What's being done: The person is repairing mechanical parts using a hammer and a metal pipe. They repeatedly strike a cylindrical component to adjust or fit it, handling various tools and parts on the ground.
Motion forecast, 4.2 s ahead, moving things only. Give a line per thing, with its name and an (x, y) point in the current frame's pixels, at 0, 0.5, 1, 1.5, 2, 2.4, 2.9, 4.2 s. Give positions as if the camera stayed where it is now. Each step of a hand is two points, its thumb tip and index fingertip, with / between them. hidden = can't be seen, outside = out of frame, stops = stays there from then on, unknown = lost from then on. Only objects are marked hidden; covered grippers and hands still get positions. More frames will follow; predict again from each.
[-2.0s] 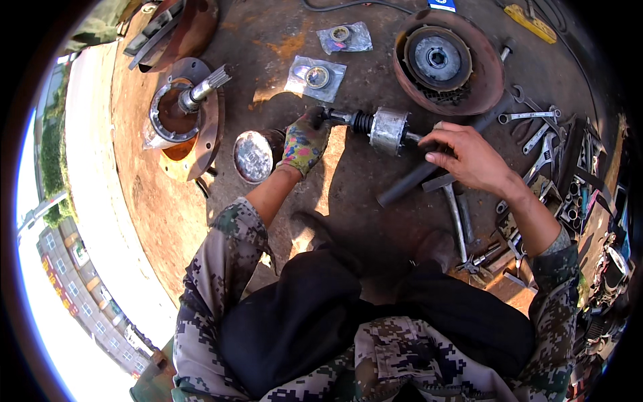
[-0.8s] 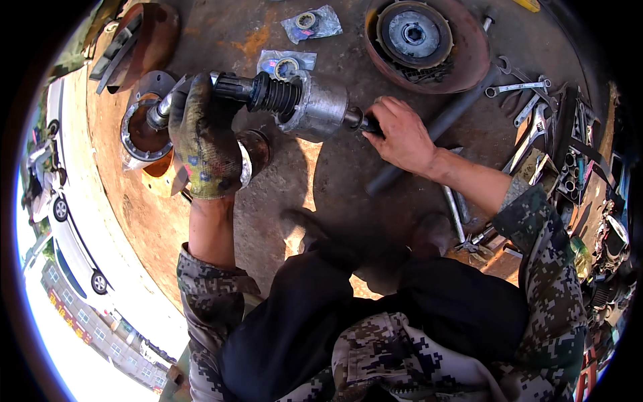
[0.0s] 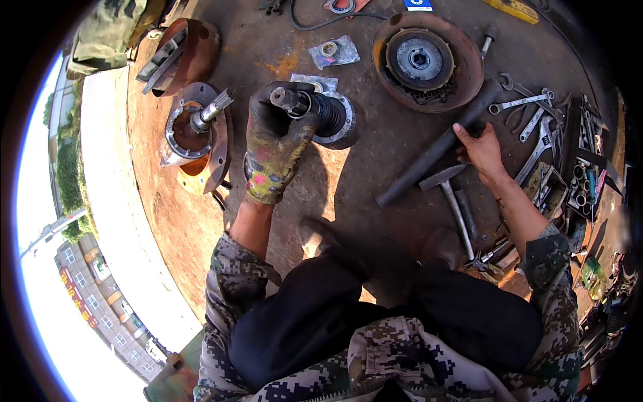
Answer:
rotor shaft with black spring seal: (331, 118) (328, 116) (313, 122) (308, 131) (314, 132) (327, 128) (348, 116) (361, 149)
long dark metal pipe: (441, 147) (455, 149) (456, 128) (427, 136) (519, 200) (580, 206) (565, 162) hidden
left hand: (317, 115)/(295, 89) (302, 118)/(295, 95) (261, 116)/(265, 100) (253, 143)/(257, 125) (260, 121)/(265, 107) (293, 111)/(290, 93) (351, 111)/(339, 81) (369, 129)/(372, 62)
right hand: (455, 125)/(470, 129) (464, 129)/(469, 129) (426, 172)/(420, 144) (396, 146)/(394, 150) (501, 146)/(488, 154) (593, 163)/(581, 165) (577, 174)/(586, 154) outside

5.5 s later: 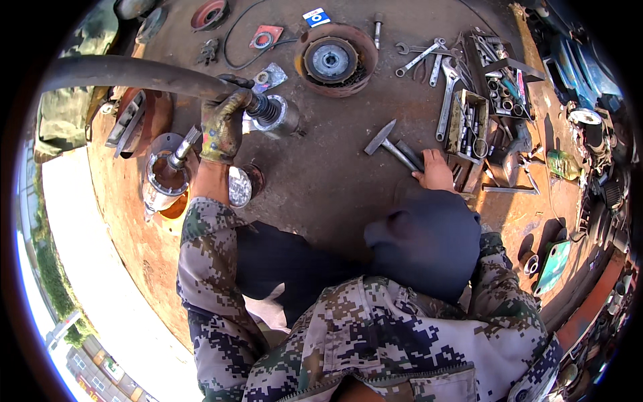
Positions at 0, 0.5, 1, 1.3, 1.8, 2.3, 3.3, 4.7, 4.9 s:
rotor shaft with black spring seal: (272, 114) (280, 116) (281, 110) (277, 117) (300, 112) (295, 112) (302, 109) (262, 118) (264, 117)
long dark metal pipe: (156, 77) (160, 86) (143, 69) (163, 48) (243, 4) outside (226, 3) (125, 91) (142, 69)
hammer with steel handle: (397, 154) (399, 156) (399, 154) (401, 151) hidden hidden hidden (423, 169) (426, 148)
left hand: (244, 92)/(241, 81) (241, 98)/(233, 83) (258, 93)/(250, 79) (266, 95)/(258, 83) (290, 85)/(280, 71) (299, 82)/(285, 62) (280, 86)/(275, 72) (234, 97)/(232, 89) (239, 97)/(239, 91)
right hand: (416, 175)/(426, 155) (417, 177)/(424, 162) (417, 172)/(419, 167) (413, 172)/(417, 160) unknown

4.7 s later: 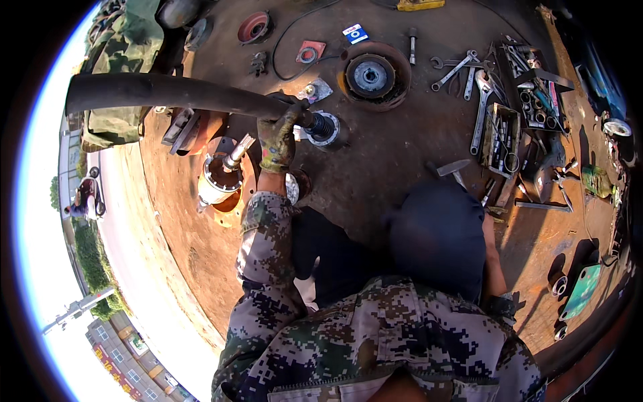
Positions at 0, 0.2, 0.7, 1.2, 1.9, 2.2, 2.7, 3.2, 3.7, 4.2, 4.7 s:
rotor shaft with black spring seal: (323, 129) (324, 129) (331, 128) (329, 130) (327, 136) (310, 134) (316, 129) (315, 135) (317, 131) (308, 136) (311, 132)
long dark metal pipe: (186, 93) (202, 74) (256, 39) (277, 19) (262, 36) (219, 60) (187, 78) (189, 88) (176, 83) (190, 111) (179, 106)
hammer with steel handle: (459, 179) (464, 160) hidden hidden hidden hidden (458, 110) (455, 105) (455, 124) (439, 178) (444, 167)
left hand: (297, 108)/(293, 101) (300, 108)/(299, 103) (322, 99)/(313, 92) (330, 94)/(321, 86) (326, 100)/(318, 94) (305, 101)/(300, 98) (294, 107)/(292, 104) (281, 110)/(282, 107) (280, 106)/(281, 107) (234, 112)/(233, 111) (242, 110)/(245, 115)
right hand: (471, 214)/(472, 207) (472, 189)/(475, 177) outside unknown

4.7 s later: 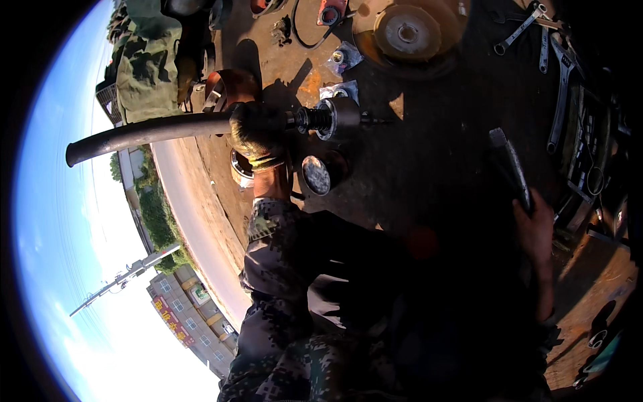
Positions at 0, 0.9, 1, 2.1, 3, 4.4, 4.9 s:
rotor shaft with black spring seal: (336, 119) (341, 109) (343, 107) hidden hidden (335, 116) (327, 120)
long dark metal pipe: (173, 128) (172, 80) (172, 78) outside outside (196, 140) (189, 148)
hammer with steel handle: (513, 166) (512, 105) (514, 102) hidden hidden (501, 191) (488, 185)
left hand: (244, 109)/(250, 112) (267, 78)/(272, 81) (268, 77)/(273, 79) (376, 52)/(350, 46) (361, 60)/(343, 53) (255, 119)/(264, 112) (244, 133)/(251, 128)
right hand: (517, 201)/(518, 195) (518, 155)/(523, 149) (519, 155)/(524, 148) unknown

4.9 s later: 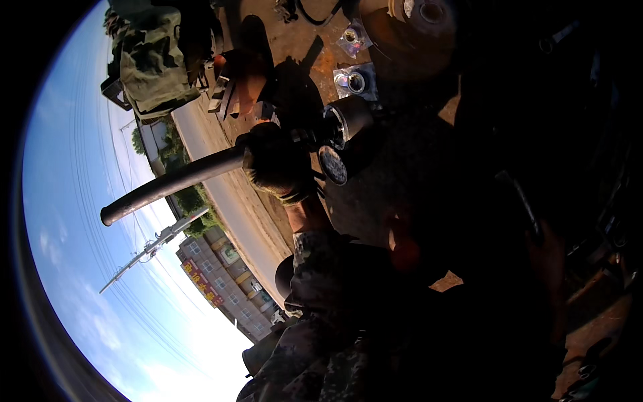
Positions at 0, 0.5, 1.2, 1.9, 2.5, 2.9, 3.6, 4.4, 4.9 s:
rotor shaft with black spring seal: (346, 121) (345, 123) (368, 129) (382, 126) (390, 123) (396, 121) hidden hidden hidden
long dark metal pipe: (193, 174) (181, 169) outside outside outside outside outside outside (153, 23)
hammer with steel handle: (522, 200) (533, 192) hidden hidden hidden hidden hidden hidden hidden
left hand: (250, 145)/(258, 138) (269, 135)/(266, 110) (362, 88)/(338, 60) (376, 78)/(342, 43) (397, 73)/(347, 31) (393, 62)/(349, 34) (380, 86)/(348, 50) (352, 103)/(329, 65) (345, 107)/(307, 65)

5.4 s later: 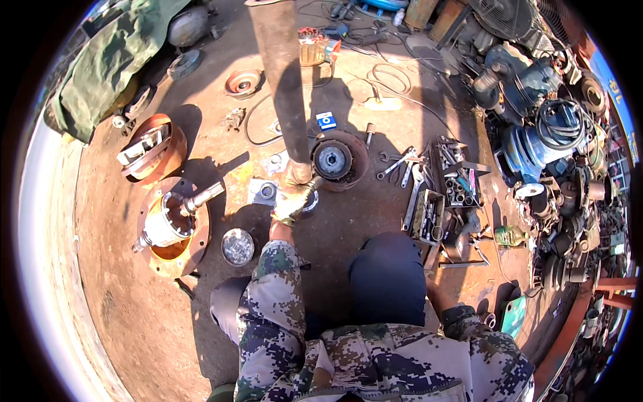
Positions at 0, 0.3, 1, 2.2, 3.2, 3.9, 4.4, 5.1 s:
rotor shaft with black spring seal: (307, 202) (310, 198) (319, 186) (291, 214) (298, 210) (264, 208) (268, 206) (272, 198)
long dark metal pipe: (286, 90) (251, 102) (230, 130) (279, 117) (223, 129) (172, 184) (176, 181) (226, 168)
hammer with steel handle: (408, 231) (391, 250) (390, 250) outside (443, 104) (377, 259) (378, 254) (368, 249)
left hand: (323, 181)/(312, 162) (311, 177)/(298, 162) (259, 124)/(255, 124) (300, 125)/(285, 120) (280, 136)/(278, 135) (137, 154)/(144, 159) (136, 151)/(146, 158) (213, 135)/(205, 126)
right hand: (409, 280)/(408, 273) (399, 287)/(400, 281) (401, 287)/(403, 284) (471, 28)/(480, 21) (456, 163)/(452, 150) (383, 278)/(384, 275) (381, 272)/(384, 265) (369, 268)/(373, 265)

